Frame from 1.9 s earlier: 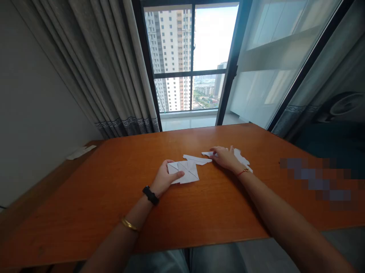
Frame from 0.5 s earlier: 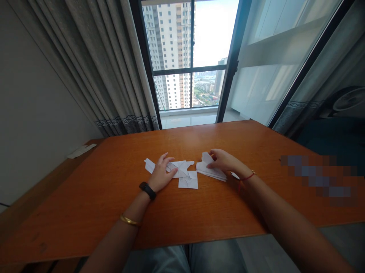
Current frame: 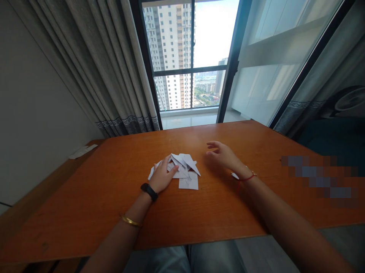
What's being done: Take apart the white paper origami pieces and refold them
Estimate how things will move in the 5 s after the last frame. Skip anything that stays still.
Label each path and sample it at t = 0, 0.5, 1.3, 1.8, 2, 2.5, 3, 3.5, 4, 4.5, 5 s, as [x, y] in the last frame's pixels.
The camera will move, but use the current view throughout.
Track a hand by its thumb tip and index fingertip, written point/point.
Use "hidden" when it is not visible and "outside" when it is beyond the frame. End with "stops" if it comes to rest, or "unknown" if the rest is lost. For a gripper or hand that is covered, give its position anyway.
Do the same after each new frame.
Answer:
white origami square: [181, 172] [181, 172] [181, 172] [181, 172] [181, 172] [181, 172] [181, 172] [181, 172] [181, 172] [181, 172] [190, 188]
white origami square: hidden hidden hidden hidden hidden hidden hidden [194, 151] [191, 160] [212, 153] [194, 166]
left hand: [177, 166]/[173, 156] [180, 168]/[186, 163] [179, 178]/[169, 157] [180, 171]/[180, 161] [175, 165]/[172, 157] [173, 164]/[161, 146] [181, 170]/[172, 151] [171, 162]/[163, 150] [188, 185]/[179, 159] [188, 192]/[183, 162] [188, 192]/[184, 160]
right hand: [207, 153]/[207, 144] [233, 175]/[227, 165] [191, 179]/[188, 157] [192, 166]/[188, 160] [199, 155]/[194, 154] [196, 163]/[194, 155] [187, 166]/[186, 159] [202, 150]/[202, 149] [198, 167]/[194, 163] [220, 155]/[215, 149] [204, 166]/[199, 154]

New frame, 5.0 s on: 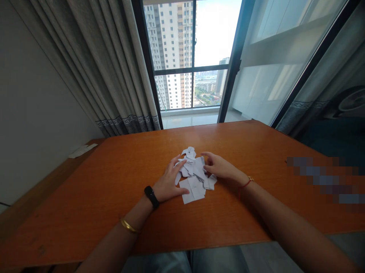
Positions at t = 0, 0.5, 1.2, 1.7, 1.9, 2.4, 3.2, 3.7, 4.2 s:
white paper airplane: hidden hidden hidden hidden hidden hidden [215, 151] [207, 164] [201, 164]
white origami butterfly: [189, 152] [189, 152] hidden hidden hidden hidden [161, 161] [162, 161] [170, 157]
left hand: [190, 193]/[186, 161] [191, 194]/[184, 159] [182, 181]/[182, 159] [184, 177]/[184, 167] [191, 197]/[186, 162] [188, 182]/[181, 156] [165, 166]/[160, 157] [165, 166]/[163, 156] [165, 161]/[169, 151]
right hand: [206, 166]/[201, 154] [198, 171]/[192, 166] [192, 159]/[185, 156] [206, 178]/[198, 159] [206, 166]/[201, 154] [198, 170]/[200, 152] [219, 152]/[219, 147] [210, 166]/[206, 161] [205, 170]/[200, 160]

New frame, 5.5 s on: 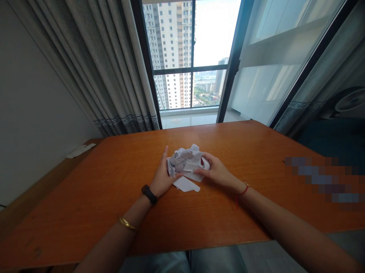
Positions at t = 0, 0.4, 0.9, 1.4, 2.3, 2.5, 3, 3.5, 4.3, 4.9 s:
white origami square: hidden [198, 166] [201, 171] [203, 168] [195, 162] [186, 169] [168, 158] [160, 158] [172, 165] [178, 180]
white origami square: hidden hidden hidden hidden [206, 173] [206, 173] [206, 173] [206, 173] [211, 168] [189, 176]
left hand: [183, 173]/[166, 148] [172, 165]/[158, 148] [168, 161]/[169, 159] [183, 179]/[185, 174] [185, 175]/[184, 166] [183, 175]/[182, 160] [167, 163]/[163, 158] [162, 158]/[164, 158] [167, 161]/[174, 160] [181, 167]/[190, 168]
right hand: [195, 172]/[194, 158] [202, 162]/[203, 150] [203, 165]/[204, 155] [206, 168]/[202, 159] [201, 162]/[203, 158] [199, 166]/[198, 156] [213, 167]/[207, 161] [215, 156]/[212, 154] [212, 177]/[208, 168] [194, 171]/[192, 172]

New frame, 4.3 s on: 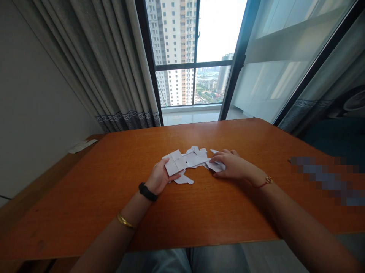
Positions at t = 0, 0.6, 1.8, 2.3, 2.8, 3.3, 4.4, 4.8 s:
white origami square: [174, 162] [181, 177] [161, 160] [165, 161] [182, 177] [182, 173] [194, 169] [191, 163]
white origami square: [216, 165] [195, 174] [161, 158] [164, 160] [182, 174] [182, 172] [194, 167] [191, 162]
white origami square: hidden hidden hidden [203, 159] [197, 170] [198, 158] [194, 166] [191, 160]
left hand: [169, 158]/[176, 157] [183, 165]/[192, 165] [158, 155]/[162, 153] [162, 157]/[166, 155] [189, 171]/[188, 164] [184, 165]/[184, 161] [187, 172]/[187, 165] [186, 169]/[189, 168]
right hand: [215, 175]/[211, 165] [197, 168]/[195, 169] [202, 166]/[196, 157] [213, 147]/[210, 147] [201, 155]/[199, 158] [203, 155]/[202, 158] [200, 167]/[201, 169] [198, 161]/[199, 162]

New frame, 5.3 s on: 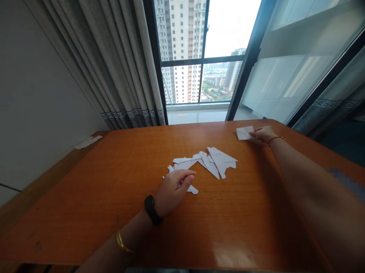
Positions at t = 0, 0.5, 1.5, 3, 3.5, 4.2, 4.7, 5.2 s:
white origami boat: [192, 189] [192, 189] hidden [187, 172] [185, 171] [156, 154] [149, 153] [188, 169]
white origami boat: [182, 160] [182, 160] [182, 160] [187, 168] [185, 168] [156, 153] [149, 151] [188, 168]
white origami boat: hidden hidden hidden hidden hidden [173, 183] [173, 182] [194, 178]
white origami butterfly: hidden hidden [205, 165] [188, 208] stops
left hand: [192, 175]/[196, 175] [189, 173]/[194, 177] [197, 179]/[197, 170] [188, 177]/[189, 162] [186, 168]/[184, 162] [158, 156]/[155, 151] [152, 154]/[147, 148] [190, 171]/[184, 155]

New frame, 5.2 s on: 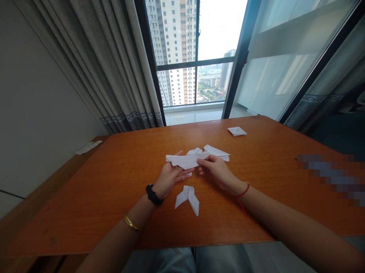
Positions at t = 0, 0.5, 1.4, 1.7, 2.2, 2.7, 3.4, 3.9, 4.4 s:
white origami boat: [185, 163] [187, 165] [192, 175] [192, 168] [248, 143] hidden hidden hidden hidden
white origami boat: [185, 162] [187, 161] [192, 174] [192, 167] [247, 142] hidden hidden hidden hidden
white origami boat: [187, 160] [188, 163] [192, 173] [193, 167] [245, 141] [249, 141] stops
white paper airplane: [203, 159] [203, 159] [203, 159] [203, 159] [203, 159] [203, 159] [176, 157] [177, 162] [169, 164]
white paper airplane: [216, 151] [216, 151] [216, 151] [216, 151] [216, 151] [216, 151] [216, 151] [210, 141] [168, 161]
left hand: [188, 164]/[181, 151] [190, 167]/[188, 156] [187, 177]/[182, 181] [189, 172]/[187, 176] [190, 173]/[188, 171] [185, 170]/[182, 175] [184, 162]/[186, 163] [178, 159]/[180, 154] [172, 159]/[175, 153]
right hand: [196, 159]/[200, 161] [197, 164]/[200, 151] [198, 172]/[199, 172] [201, 158]/[203, 160] [253, 139]/[257, 142] [231, 140]/[237, 137] [195, 157]/[197, 159] [208, 147]/[210, 155] [189, 168]/[188, 162]

